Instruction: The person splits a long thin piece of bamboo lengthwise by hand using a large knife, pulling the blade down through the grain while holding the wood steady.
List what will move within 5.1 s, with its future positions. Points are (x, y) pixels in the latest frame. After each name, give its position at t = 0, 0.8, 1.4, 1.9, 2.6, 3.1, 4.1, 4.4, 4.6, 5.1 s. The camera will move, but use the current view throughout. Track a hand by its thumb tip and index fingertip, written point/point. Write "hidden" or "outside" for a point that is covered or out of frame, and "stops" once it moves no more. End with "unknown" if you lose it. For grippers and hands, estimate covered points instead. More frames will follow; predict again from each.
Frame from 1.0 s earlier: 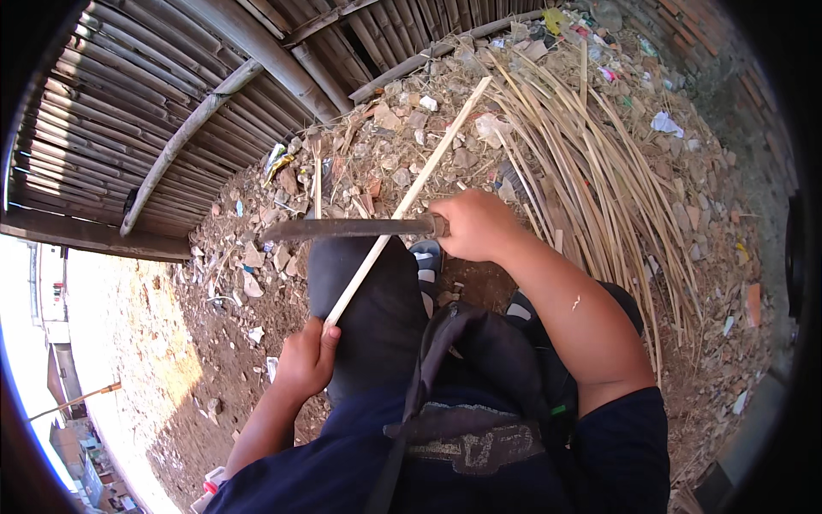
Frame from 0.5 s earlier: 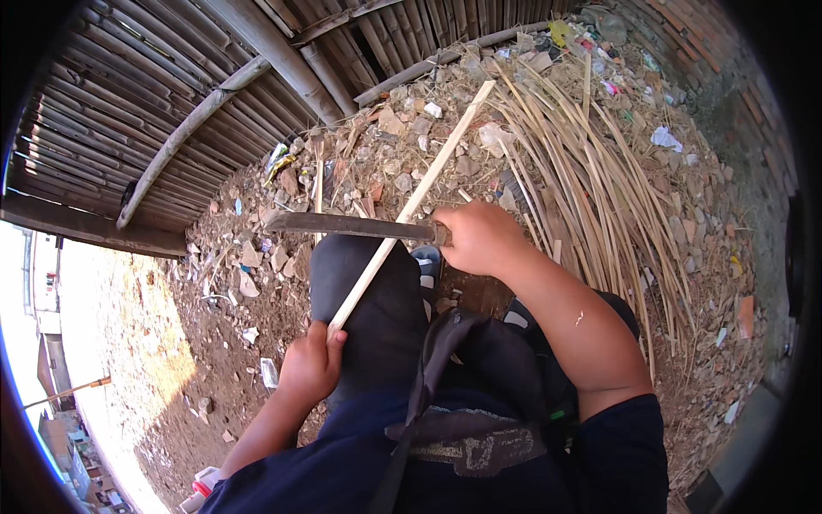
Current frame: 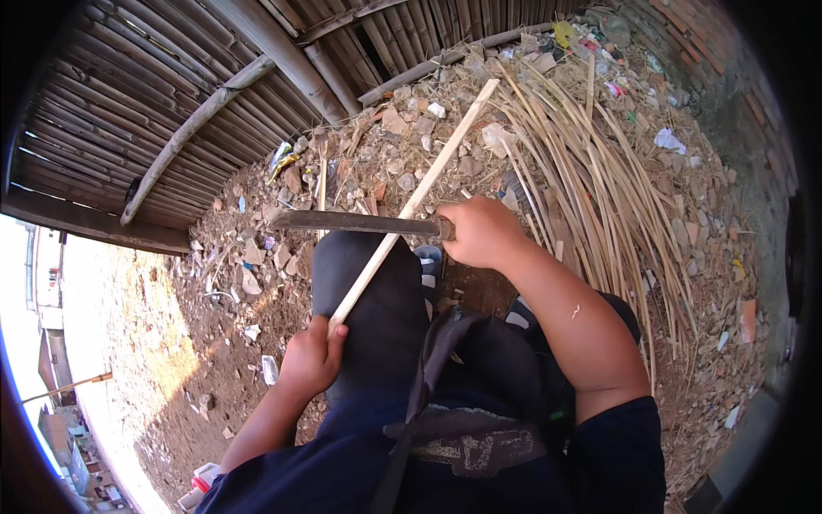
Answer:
large knife: (365, 224) (387, 195) (393, 198) (385, 226) (417, 161) (395, 180) (422, 160) (382, 207) (445, 130) (409, 157)
right hand: (450, 243)/(444, 228) (457, 234)/(455, 220) (468, 228)/(474, 208) (465, 242)/(475, 219) (483, 212)/(491, 198) (469, 225)/(474, 206) (482, 214)/(483, 198) (471, 225)/(472, 204) (490, 206)/(493, 188) (481, 212)/(481, 198)

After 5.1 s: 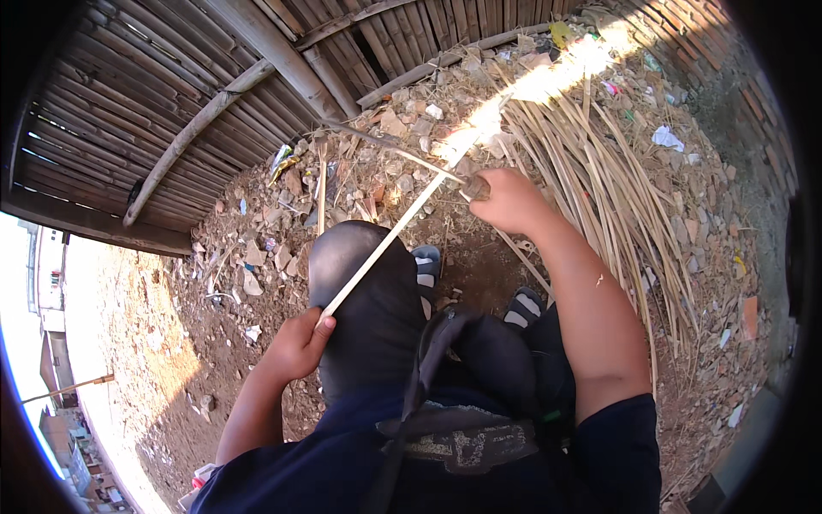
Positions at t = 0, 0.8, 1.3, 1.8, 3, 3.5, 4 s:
large knife: (406, 154) (443, 134) (399, 186) (430, 146) (545, 91) (641, 174) (622, 284)
thin bamboo strip: (411, 211) (422, 210) (423, 212) (408, 208) (281, 209) (320, 194) (320, 194)
left hand: (333, 319)/(318, 333) (335, 325)/(317, 331) (327, 323)/(316, 336) (329, 320)/(319, 331) (281, 306)/(259, 296) (163, 279)/(198, 180) unknown
right hand: (478, 208)/(478, 194) (503, 194)/(505, 181) (481, 220)/(485, 197) (497, 206)/(494, 192) (553, 162)/(560, 159) (636, 219)/(644, 215) (608, 321)/(616, 322)

